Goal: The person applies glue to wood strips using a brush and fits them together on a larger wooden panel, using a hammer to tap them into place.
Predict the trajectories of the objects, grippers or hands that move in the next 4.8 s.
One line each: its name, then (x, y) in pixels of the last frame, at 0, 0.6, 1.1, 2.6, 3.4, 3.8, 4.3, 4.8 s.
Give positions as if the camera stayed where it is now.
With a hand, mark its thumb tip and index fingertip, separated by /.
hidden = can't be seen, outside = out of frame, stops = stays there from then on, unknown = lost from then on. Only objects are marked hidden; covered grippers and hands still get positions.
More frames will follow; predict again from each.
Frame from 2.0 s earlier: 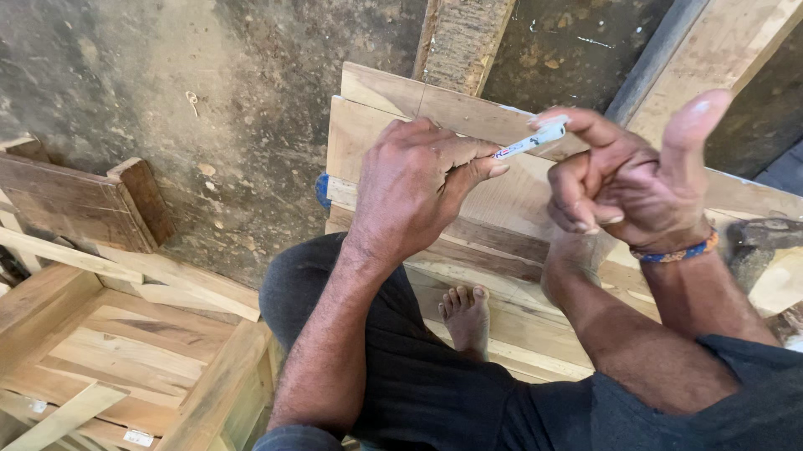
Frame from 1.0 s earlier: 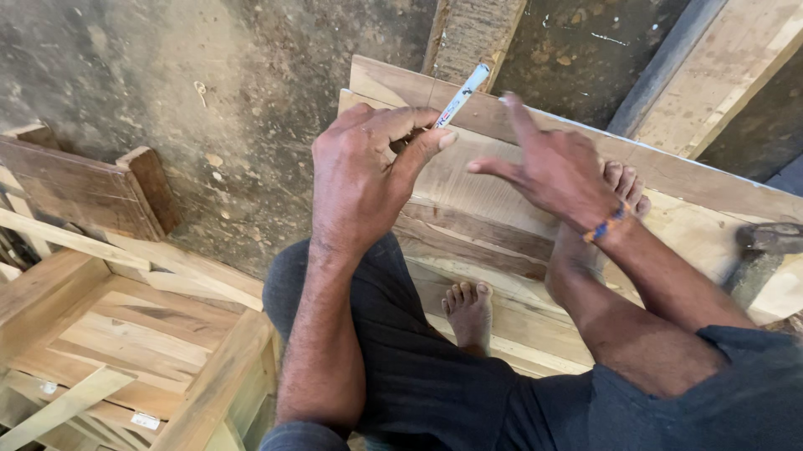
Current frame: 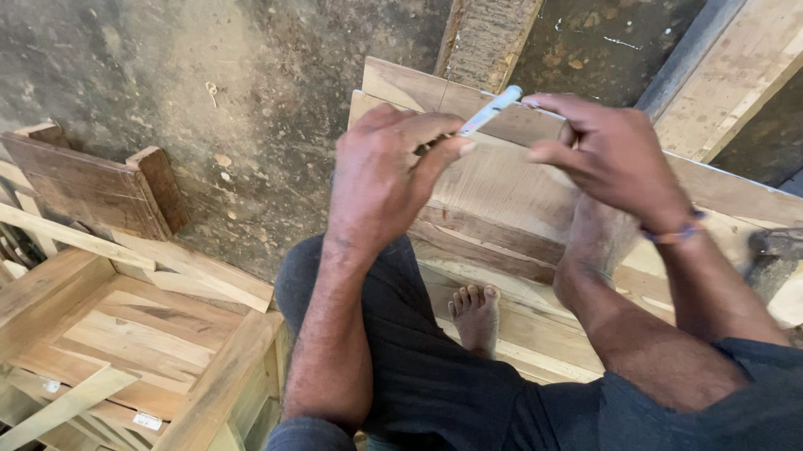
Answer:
white marker pen: (484, 115) (527, 138) (439, 86) (425, 90) (469, 124) (398, 94) (411, 91) (418, 110)
left hand: (469, 145)/(458, 129) (493, 157)/(496, 153) (427, 113)/(433, 116) (414, 122)/(407, 111) (446, 138)/(456, 145) (385, 109)/(403, 122) (401, 123)/(395, 108) (430, 131)/(422, 100)
right hand: (526, 155)/(531, 102) (732, 119)/(534, 129) (526, 158)/(524, 87) (438, 164)/(460, 98) (620, 93)/(467, 126) (639, 90)/(513, 86) (432, 170)/(456, 83) (522, 182)/(520, 147)

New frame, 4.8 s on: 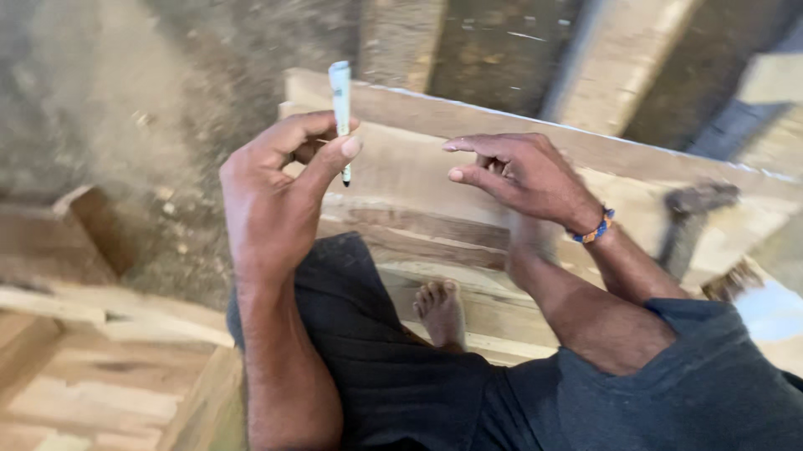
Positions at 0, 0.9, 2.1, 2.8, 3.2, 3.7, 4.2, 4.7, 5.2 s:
white marker pen: (343, 123) (518, 87) (537, 135) outside outside (802, 345) (784, 332) (781, 340) (779, 341)
left hand: (357, 142)/(345, 113) (534, 118)/(528, 92) (549, 162)/(543, 138) (574, 192)/(585, 143) (582, 199)/(591, 147) (572, 190)/(575, 141) (575, 188)/(583, 143) (583, 184)/(593, 141) (577, 185)/(583, 142)
right hand: (462, 182)/(456, 150) (562, 164)/(563, 130) (528, 203)/(536, 175) (485, 184)/(478, 155) (479, 182)/(483, 154) (487, 181)/(492, 157) (487, 186)/(493, 151) (486, 186)/(490, 155) (486, 189)/(487, 161)

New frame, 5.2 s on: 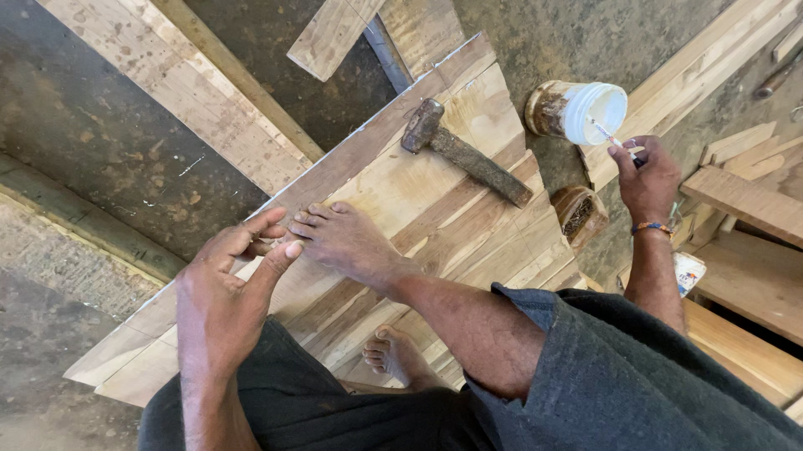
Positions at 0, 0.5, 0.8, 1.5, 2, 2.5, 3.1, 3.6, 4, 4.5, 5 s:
white marker pen: (612, 139) (612, 141) (612, 141) (616, 139) (617, 142) (612, 142) (615, 139) (626, 96) (364, 119) (153, 243) (139, 257)
left hand: (298, 249)/(278, 212) (293, 252)/(273, 213) (289, 255)/(267, 216) (286, 256)/(263, 218) (285, 260)/(263, 223) (284, 262)/(262, 223) (285, 262)/(262, 226) (306, 263)/(284, 220) (295, 255)/(248, 214) (171, 263)/(138, 250) (153, 287)/(124, 282)
right hand: (318, 253)/(297, 237) (314, 251)/(290, 231) (320, 249)/(294, 230) (619, 154)/(613, 155) (627, 151)/(617, 158) (619, 155)/(612, 155) (614, 158)/(606, 156) (620, 118)/(601, 107) (361, 145)/(338, 149) (238, 218)/(209, 193) (197, 245)/(140, 205)

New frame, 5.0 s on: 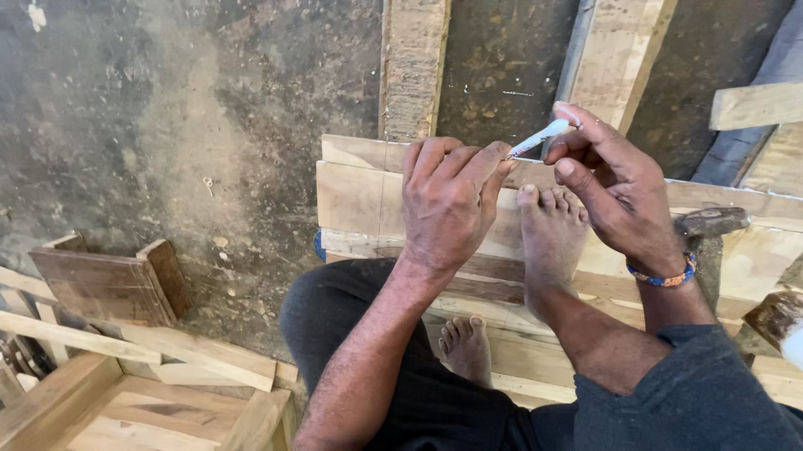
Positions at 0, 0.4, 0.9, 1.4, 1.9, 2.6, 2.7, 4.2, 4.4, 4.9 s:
white marker pen: (536, 139) (481, 148) (311, 184) (292, 221) (314, 218) (363, 208) (364, 203) (320, 214) (335, 205) (326, 207)
left hand: (511, 164)/(503, 143) (480, 179)/(469, 166) (320, 195)/(306, 182) (305, 228)/(290, 218) (324, 230)/(311, 219) (359, 227)/(357, 217) (357, 224)/(357, 218) (323, 236)/(316, 227) (337, 228)/(329, 220) (330, 231)/(321, 220)
right hand: (557, 165)/(561, 105) (533, 153)/(521, 133) (407, 192)/(399, 139) (399, 192)/(400, 163) (381, 199)/(385, 145) (413, 125)/(370, 192) (436, 102)/(375, 170) (374, 204)/(386, 136) (344, 200)/(343, 134) (363, 219)/(356, 154)

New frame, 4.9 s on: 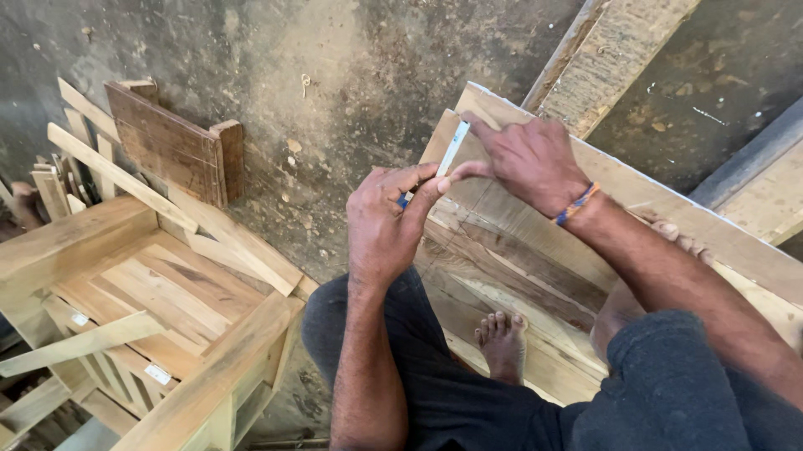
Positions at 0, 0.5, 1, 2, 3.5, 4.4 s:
white marker pen: (450, 154) (467, 151) (529, 154) (653, 162) (716, 243) (707, 233)
left hand: (446, 183)/(437, 166) (459, 176)/(449, 159) (508, 174)/(506, 171) (632, 186)/(627, 161) (692, 252)/(689, 234) (671, 239)/(681, 213)
right hand: (454, 176)/(475, 102) (486, 184)/(481, 129) (750, 123)/(560, 139) (635, 217)/(642, 206) (665, 310)/(741, 244) (768, 284)/outside

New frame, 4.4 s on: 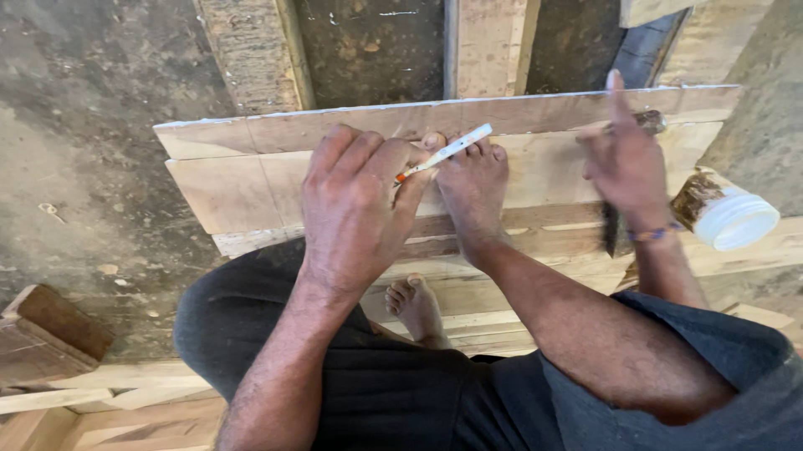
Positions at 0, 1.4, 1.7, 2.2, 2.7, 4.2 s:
white marker pen: (443, 154) (504, 164) (522, 172) (545, 172) (593, 139) (744, 136)
left hand: (423, 176)/(408, 151) (482, 190)/(472, 164) (528, 199)/(513, 174) (547, 199)/(533, 174) (551, 174)/(539, 108) (525, 100)/(536, 42)
right hand: (576, 138)/(616, 78) (562, 184)/(566, 154) (540, 213)/(569, 185) (536, 207)/(567, 185) (582, 188)/(608, 162) (717, 179)/(733, 167)

